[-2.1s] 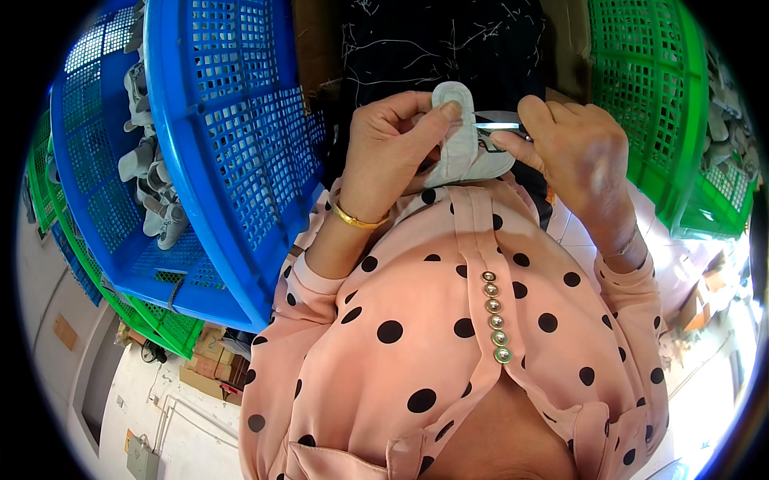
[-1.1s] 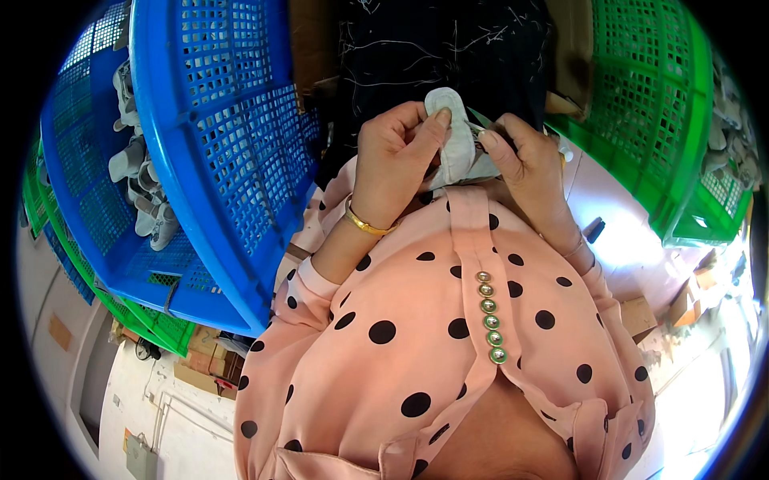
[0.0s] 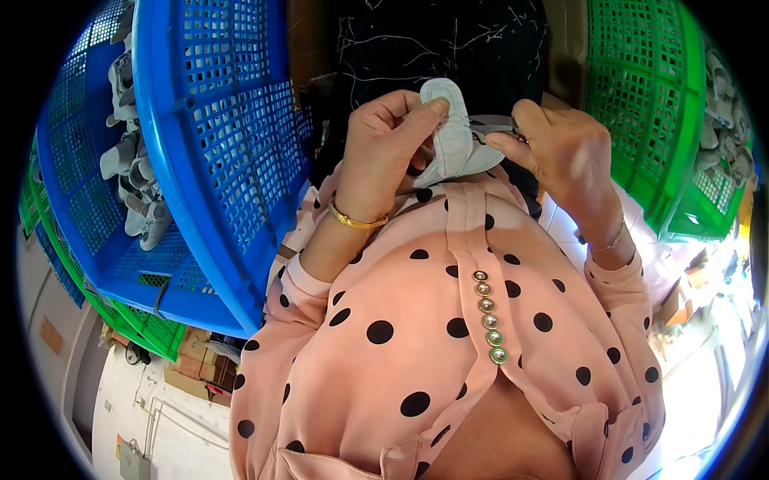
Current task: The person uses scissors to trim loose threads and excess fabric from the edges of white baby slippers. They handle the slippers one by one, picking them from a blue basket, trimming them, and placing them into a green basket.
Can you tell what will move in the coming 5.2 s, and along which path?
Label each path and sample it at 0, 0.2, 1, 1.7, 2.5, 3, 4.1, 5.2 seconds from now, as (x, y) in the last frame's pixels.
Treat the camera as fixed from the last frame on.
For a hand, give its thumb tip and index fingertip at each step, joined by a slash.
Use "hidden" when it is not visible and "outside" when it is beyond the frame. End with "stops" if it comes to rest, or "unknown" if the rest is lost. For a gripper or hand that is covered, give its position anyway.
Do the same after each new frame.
small metal thread scissors: (500, 127) (496, 127) (490, 129) (487, 98) (500, 120) (494, 125) (496, 127) (499, 121)
left hand: (444, 102)/(441, 124) (445, 105)/(442, 127) (444, 108)/(440, 132) (453, 120)/(443, 143) (449, 111)/(441, 137) (456, 123)/(453, 141) (449, 118)/(447, 138) (438, 100)/(438, 127)
right hand: (490, 140)/(541, 140) (487, 142)/(537, 142) (484, 143)/(529, 144) (497, 110)/(506, 94) (491, 134)/(542, 130) (480, 132)/(526, 131) (492, 143)/(537, 139) (486, 138)/(533, 134)

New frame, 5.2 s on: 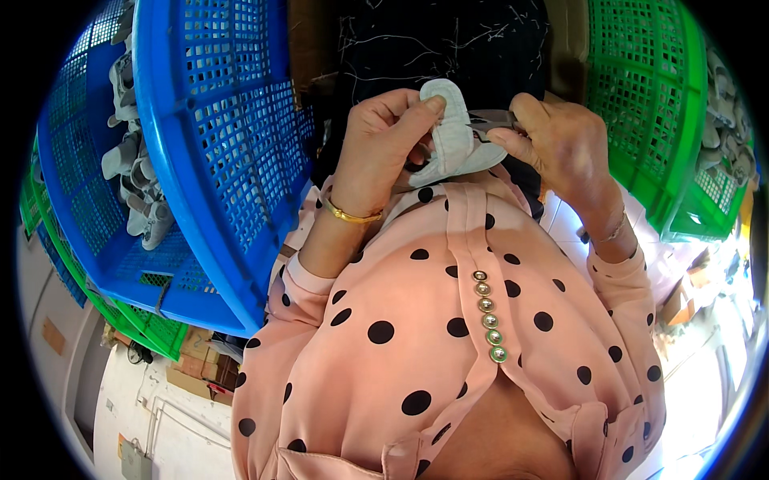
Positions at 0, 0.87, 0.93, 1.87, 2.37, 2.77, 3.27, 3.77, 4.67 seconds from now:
white baby slipper with strap: (455, 146) (456, 150) (456, 151) (460, 121) (495, 31) (484, 168) (487, 167) (489, 185) (472, 183)
small metal thread scissors: (500, 120) (495, 129) (495, 129) (570, 74) (601, 81) (584, 59) (533, 94) (527, 98) (571, 38)
left hand: (439, 100)/(440, 126) (441, 106)/(435, 133) (441, 106)/(435, 133) (440, 83)/(444, 102) (513, 109)/(537, 71) (510, 108)/(502, 92) (479, 95)/(479, 87) (473, 112)/(482, 94) (463, 122)/(470, 115)
right hand: (488, 138)/(534, 133) (491, 147)/(536, 142) (490, 148)/(535, 143) (530, 71)/(544, 54) (552, 74)/(561, 44) (553, 59)/(544, 30) (515, 109)/(569, 109) (513, 112)/(565, 115) (534, 47)/(565, 35)

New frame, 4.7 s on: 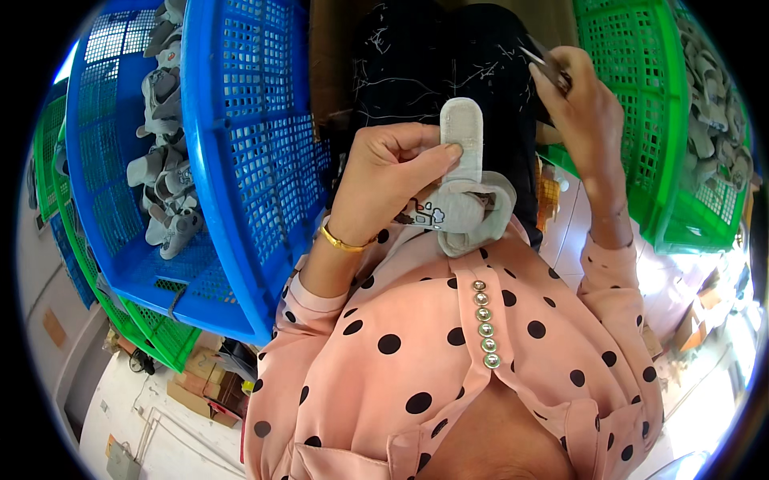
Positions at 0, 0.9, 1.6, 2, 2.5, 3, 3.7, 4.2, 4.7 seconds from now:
white baby slipper with strap: (464, 204) (468, 201) (472, 204) (453, 186) (459, 190) (454, 189) (453, 192) hidden hidden
small metal thread scissors: (548, 67) (494, 127) (494, 131) (493, 151) (492, 130) (490, 149) (479, 146) stops
left hand: (454, 151)/(461, 145) (462, 153)/(475, 134) (470, 156)/(482, 139) (447, 119)/(450, 119) (445, 161)/(445, 151) stops
right hand: (516, 80)/(543, 65) (485, 140)/(536, 140) (488, 143)/(527, 143) (470, 168)/(483, 154) (463, 146)/(465, 146) (482, 162)/(517, 149) (476, 154)/(510, 144) (477, 152)/(510, 144) (474, 155)/(504, 143)

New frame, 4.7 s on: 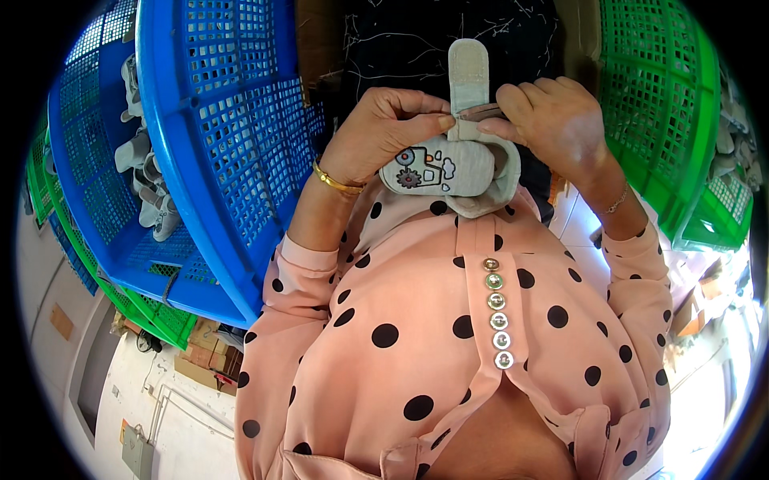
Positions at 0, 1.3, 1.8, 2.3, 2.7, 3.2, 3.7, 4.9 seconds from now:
white baby slipper with strap: hidden (467, 162) (456, 165) (456, 169) (453, 166) (456, 135) (496, 126) (489, 54)
small metal thread scissors: (485, 112) (502, 116) (498, 120) (493, 122) (483, 107) (573, 87) (563, 137) (572, 66)
right hand: (484, 122)/(520, 111) (479, 128)/(492, 118) (489, 136)/(529, 124) (487, 132)/(527, 128) (489, 120)/(515, 120) (544, 88)/(545, 66) (514, 170)/(510, 93) (522, 56)/(532, 20)

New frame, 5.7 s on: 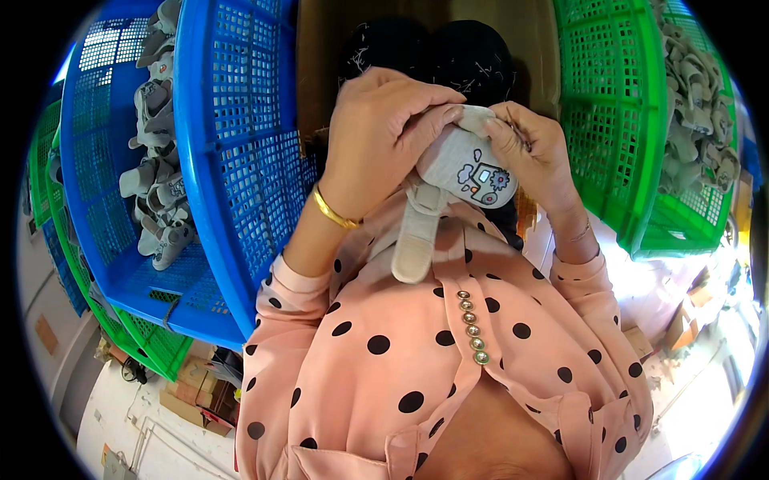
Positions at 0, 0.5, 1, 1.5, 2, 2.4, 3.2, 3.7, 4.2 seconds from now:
white baby slipper with strap: (463, 168) (455, 233) (448, 240) (448, 240) (450, 238) (448, 233) (444, 235) stops
small metal thread scissors: (519, 132) (483, 170) (468, 186) (463, 188) (477, 186) (486, 167) (476, 184) (462, 189) (461, 193)
left hand: (447, 108)/(446, 95) (438, 187)/(442, 186) (424, 195)/(433, 189) (427, 194)/(436, 188) (427, 197)/(436, 191) (420, 196)/(428, 191) (420, 188)/(431, 185) (416, 189)/(429, 183) (421, 193)/(432, 189)
right hand: (479, 130)/(481, 125) (458, 190)/(476, 167) (459, 201)/(496, 191) (455, 201)/(492, 194) (447, 202)/(465, 172) (467, 173)/(480, 156) (458, 204)/(494, 185) (455, 202)/(493, 195) (454, 204)/(492, 198)

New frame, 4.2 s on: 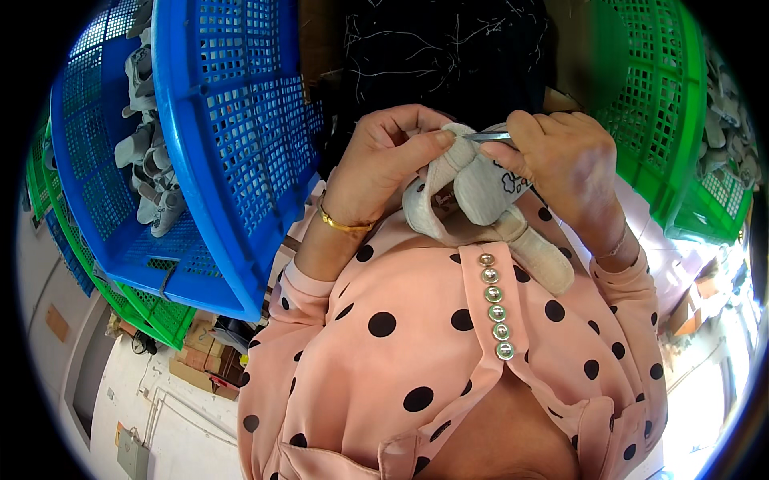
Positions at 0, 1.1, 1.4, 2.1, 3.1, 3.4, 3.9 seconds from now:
small metal thread scissors: (493, 137) (489, 134) (491, 111) (491, 137) (494, 136) (491, 138) (504, 138)
left hand: (447, 133)/(459, 130) (444, 140)/(457, 132) (456, 152)/(468, 147) (443, 144)/(460, 138) stops
right hand: (485, 148)/(529, 146) (474, 144)/(523, 143) (480, 138)/(513, 149) (486, 156)/(529, 144) (491, 151)/(539, 145) (484, 150)/(530, 146) (482, 148)/(533, 150)

